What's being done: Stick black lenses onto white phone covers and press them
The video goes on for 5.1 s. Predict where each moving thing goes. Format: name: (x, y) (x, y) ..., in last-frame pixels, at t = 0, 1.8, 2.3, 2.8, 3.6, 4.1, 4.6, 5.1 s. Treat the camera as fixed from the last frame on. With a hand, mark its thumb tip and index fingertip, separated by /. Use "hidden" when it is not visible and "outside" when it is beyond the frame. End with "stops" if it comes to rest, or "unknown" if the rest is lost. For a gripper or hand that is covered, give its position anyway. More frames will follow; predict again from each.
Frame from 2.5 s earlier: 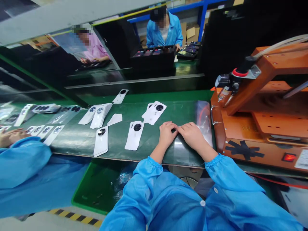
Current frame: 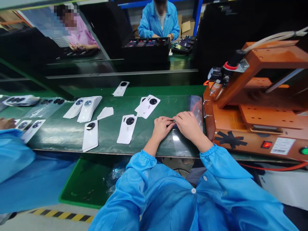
white phone cover: (121, 89) hidden hidden (136, 78) (125, 127) (168, 147) (171, 145) (171, 146)
small clear lens film: (172, 121) hidden hidden hidden (188, 150) (172, 129) (168, 134) (164, 137)

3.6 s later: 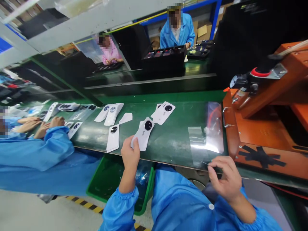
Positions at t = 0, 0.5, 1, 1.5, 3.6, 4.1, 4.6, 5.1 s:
white phone cover: (143, 134) (183, 157) (186, 155) (185, 155) outside (299, 129) (296, 132) (295, 136)
white phone cover: hidden hidden hidden hidden outside (248, 202) (261, 207) (275, 190)
small clear lens film: (206, 164) (188, 139) (183, 143) (179, 145) hidden hidden hidden hidden
left hand: (138, 140)/(137, 136) (185, 176)/(178, 156) (192, 178)/(187, 161) (191, 177)/(187, 162) outside (242, 199)/(236, 201) (249, 199)/(249, 204) (256, 185)/(253, 189)
right hand: (211, 165)/(211, 166) (190, 136)/(191, 140) (187, 140)/(185, 143) (182, 142)/(182, 146) outside outside/(304, 132) outside/(296, 133) outside

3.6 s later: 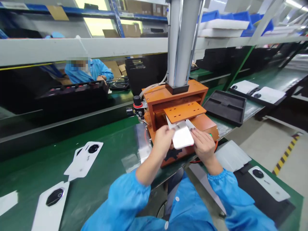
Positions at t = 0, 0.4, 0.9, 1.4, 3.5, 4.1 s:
white phone cover: (182, 137) (177, 125) (179, 126) (180, 128) hidden hidden
white phone cover: (173, 124) (172, 194) (175, 193) (181, 170) hidden hidden
small clear lens film: hidden hidden hidden hidden (128, 158) (120, 150)
left hand: (174, 130)/(176, 133) (167, 197)/(167, 202) (167, 194)/(170, 198) (172, 176)/(172, 181) (118, 184)/(121, 178) (118, 153)/(117, 151)
right hand: (194, 138)/(187, 133) (183, 129)/(177, 126) (184, 134)/(177, 127) (213, 153)/(212, 145) (202, 179)/(200, 175) (139, 200)/(133, 203)

